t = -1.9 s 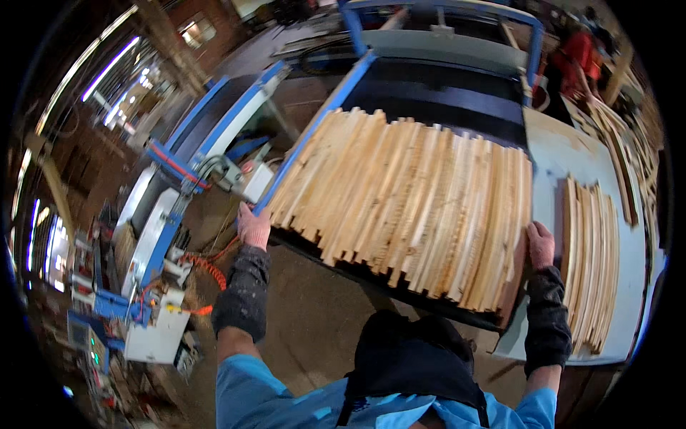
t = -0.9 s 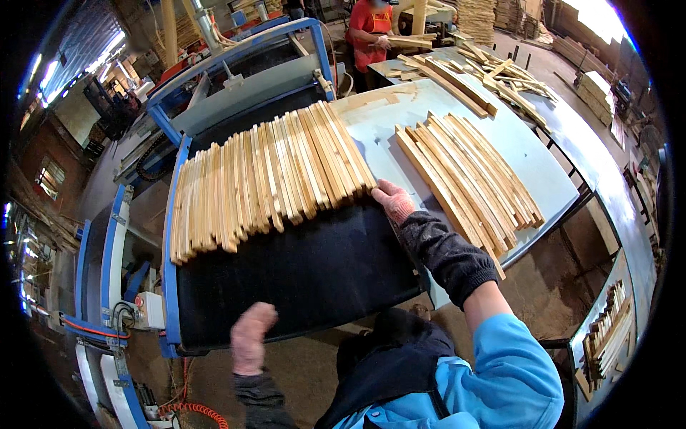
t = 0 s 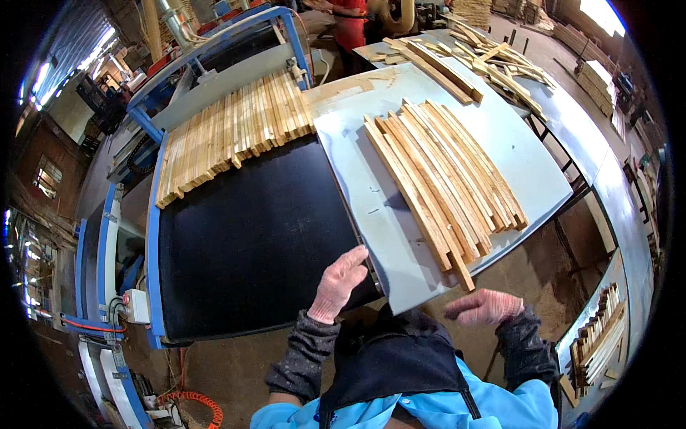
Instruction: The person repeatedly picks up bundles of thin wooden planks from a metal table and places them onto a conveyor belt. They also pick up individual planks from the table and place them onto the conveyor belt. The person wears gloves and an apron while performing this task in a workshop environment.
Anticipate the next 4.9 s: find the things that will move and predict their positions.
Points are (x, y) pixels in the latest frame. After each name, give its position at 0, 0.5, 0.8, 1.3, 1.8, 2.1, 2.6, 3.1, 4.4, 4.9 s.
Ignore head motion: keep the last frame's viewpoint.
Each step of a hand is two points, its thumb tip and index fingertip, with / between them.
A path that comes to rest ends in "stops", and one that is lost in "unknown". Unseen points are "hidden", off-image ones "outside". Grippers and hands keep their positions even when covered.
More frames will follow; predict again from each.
small bundle of wooden planks: (446, 182) (446, 182) (448, 179) (444, 177) (437, 168) (443, 171) (432, 183) (366, 199) (347, 203) (369, 189)
left hand: (366, 270)/(365, 250) (418, 230)/(392, 206) (424, 226)/(400, 208) (427, 221)/(408, 201) (435, 215)/(403, 195) (442, 210)/(407, 190) (427, 215)/(386, 193) (356, 229)/(314, 216) (303, 284)/(295, 284) (306, 225)/(306, 210)
right hand: (459, 322)/(446, 308) (455, 305)/(445, 295) (448, 288)/(436, 282) (501, 161)/(494, 154) (475, 132)/(474, 146) (481, 141)/(481, 154) (473, 163)/(480, 175) (403, 182)/(406, 182) (391, 211)/(387, 202) (417, 203)/(413, 191)

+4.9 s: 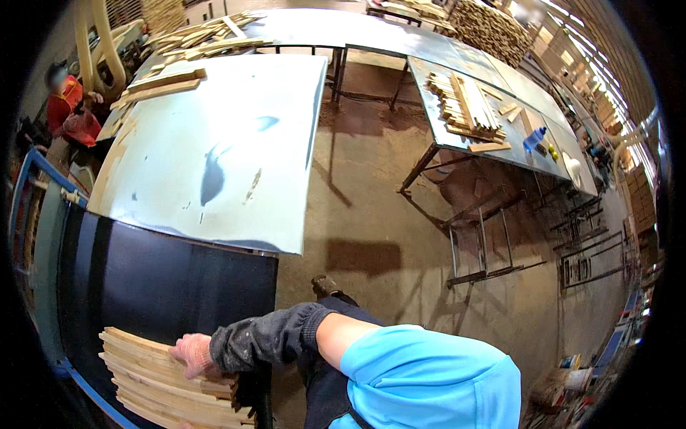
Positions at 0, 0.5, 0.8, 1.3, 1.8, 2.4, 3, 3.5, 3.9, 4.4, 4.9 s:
small bundle of wooden planks: (171, 384) (174, 331) (175, 324) (172, 323) (173, 325) hidden hidden hidden hidden hidden hidden
left hand: (192, 428)/(179, 421) (184, 365)/(183, 370) (182, 364)/(180, 369) (182, 363)/(180, 369) (164, 374)/(163, 374) (249, 212)/(240, 201) (385, 147)/(378, 147) (401, 113)/(396, 115) (417, 123)/(412, 126) (449, 139)/(444, 143) (451, 142)/(446, 145)
right hand: (192, 375)/(183, 359) (200, 300)/(191, 274) (207, 299)/(195, 268) (203, 295)/(189, 275) (217, 294)/(202, 268) (399, 217)/(394, 208) (436, 208)/(435, 213) (446, 179)/(445, 188) (467, 163)/(476, 178) (470, 160)/(470, 168) (471, 147)/(468, 152)

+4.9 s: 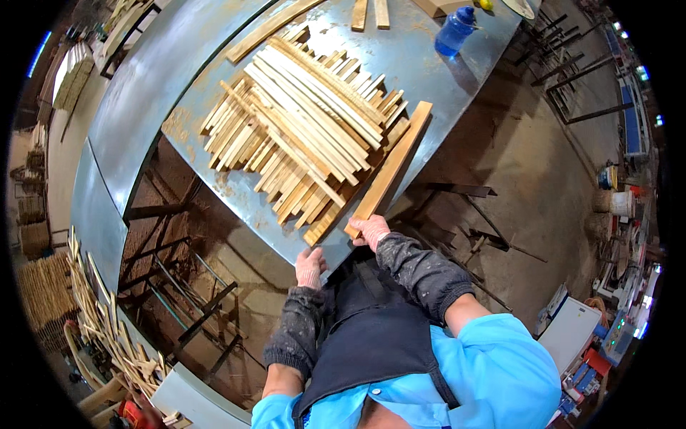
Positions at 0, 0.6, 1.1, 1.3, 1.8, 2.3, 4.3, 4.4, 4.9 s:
thin reddish wooden plank: (390, 168) (390, 177) (404, 173) (403, 174) (403, 172) (408, 167) (421, 91) stops
yellowish wooden plank: (359, 13) (359, 13) (359, 13) (359, 13) (359, 13) (359, 13) outside outside outside
pale wooden plank: (382, 12) (382, 12) (382, 12) (382, 12) (382, 12) (382, 12) outside outside outside
brown striped wooden plank: (357, 184) (360, 184) (361, 177) (362, 173) (378, 161) stops
left hand: (319, 248)/(318, 251) (310, 235)/(317, 242) (305, 228)/(312, 235) (301, 225)/(313, 230) (301, 227)/(320, 233) (287, 262)/(299, 270) (325, 260)/(331, 265) (320, 257)/(328, 262) (284, 194)/(290, 196)
right hand: (349, 219)/(351, 221) (355, 229)/(357, 230) (372, 238)/(387, 232) (370, 241)/(392, 226) (367, 237)/(391, 223) (386, 232)/(393, 229) (349, 34)/(367, 23) (351, 34)/(368, 24) (384, 74)/(381, 58)

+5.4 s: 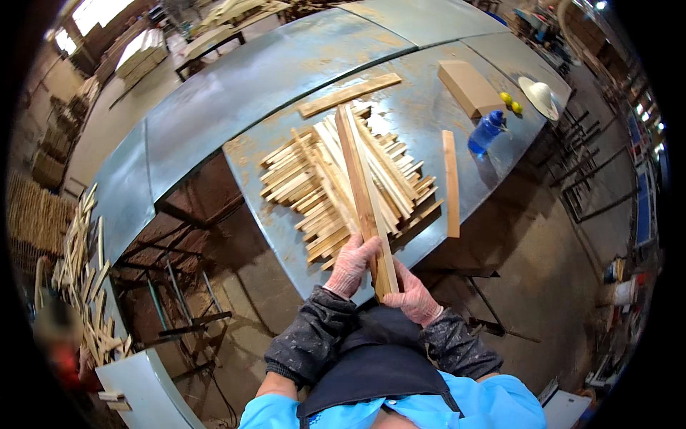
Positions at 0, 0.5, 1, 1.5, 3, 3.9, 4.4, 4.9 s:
yellowish wooden plank: (359, 198) (262, 328) (270, 406) outside hidden hidden hidden hidden
pale wooden plank: (372, 198) (283, 323) (278, 403) outside hidden outside stops
left hand: (375, 238)/(377, 232) (313, 316)/(296, 306) (317, 367)/(292, 362) outside unknown
right hand: (386, 297)/(382, 253) (359, 336)/(350, 297) (360, 377)/(340, 343) (344, 424)/(318, 399) outside stops

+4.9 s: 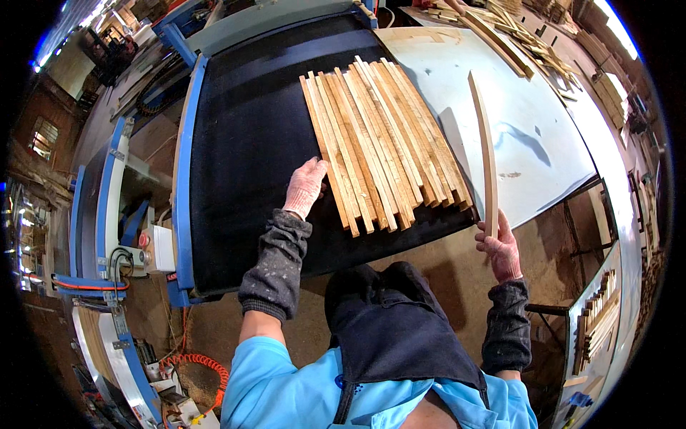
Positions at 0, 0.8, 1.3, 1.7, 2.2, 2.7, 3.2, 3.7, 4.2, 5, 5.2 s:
thin reddish wooden plank: (576, 381) (576, 381) (576, 381) (576, 381) (576, 381) (576, 381) (578, 376) (604, 368) (626, 323) (621, 332) (621, 333)
yellowish wooden plank: (324, 152) (311, 158) (337, 128) (571, 270) (582, 336) (606, 325) (612, 318) (617, 332) (627, 306) (624, 320) (624, 320)
pale wooden plank: (487, 152) (478, 163) (490, 163) (497, 164) stops
left hand: (326, 162)/(325, 161) (324, 213)/(327, 212) (353, 231)/(358, 217) (506, 312)/(509, 308) (549, 354)/(546, 352) (589, 335)/(584, 333) (600, 338)/(596, 334) (604, 348)/(601, 347) (611, 330)/(611, 325) (608, 336)/(606, 333) (608, 337)/(607, 334)
right hand: (487, 240)/(495, 209) (478, 257)/(492, 226) (497, 238)/(513, 225) (545, 297)/(543, 283) (571, 338)/(568, 332) (572, 356)/(566, 360) (560, 371)/(557, 383) (588, 370)/(586, 369) (607, 337)/(605, 332) (616, 329)/(615, 325) (616, 330)/(615, 326)

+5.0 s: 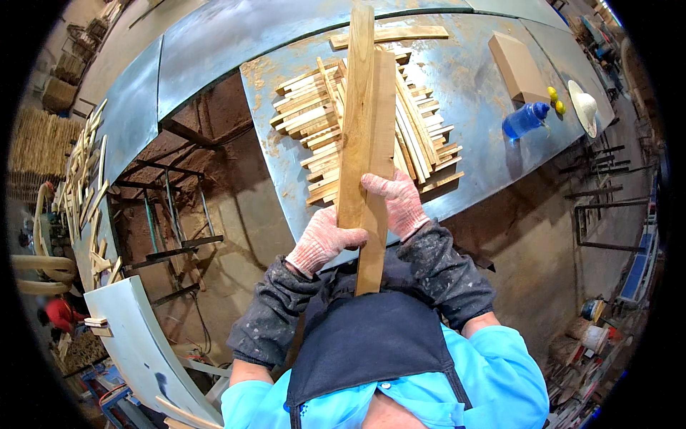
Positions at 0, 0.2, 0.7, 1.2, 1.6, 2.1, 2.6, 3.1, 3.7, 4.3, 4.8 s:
thin reddish wooden plank: (378, 166) (382, 165) (384, 162) (396, 153) (450, 147) (484, 163) hidden hidden hidden hidden outside
yellowish wooden plank: (356, 118) (357, 119) (356, 120) (359, 116) (407, 114) (371, 122) (202, 254) outside outside outside outside
pale wooden plank: (188, 414) (188, 414) (188, 414) (188, 414) (188, 414) (188, 414) (188, 414) (188, 414) (188, 414) (194, 415) outside
left hand: (367, 237)/(364, 221) (371, 237)/(367, 223) (375, 236)/(368, 230) (375, 234)/(371, 225) (399, 228)/(395, 218) (387, 225)/(383, 220) (291, 295)/(296, 290) (275, 428)/(277, 417) outside outside outside
right hand: (367, 177)/(361, 163) (369, 177)/(363, 164) (367, 178)/(362, 163) (372, 182)/(367, 160) (402, 193)/(398, 177) (479, 171)/(483, 165) (396, 141)/(396, 128) (274, 348)/(268, 335) (249, 407)/(250, 401) (236, 424)/(245, 422) outside

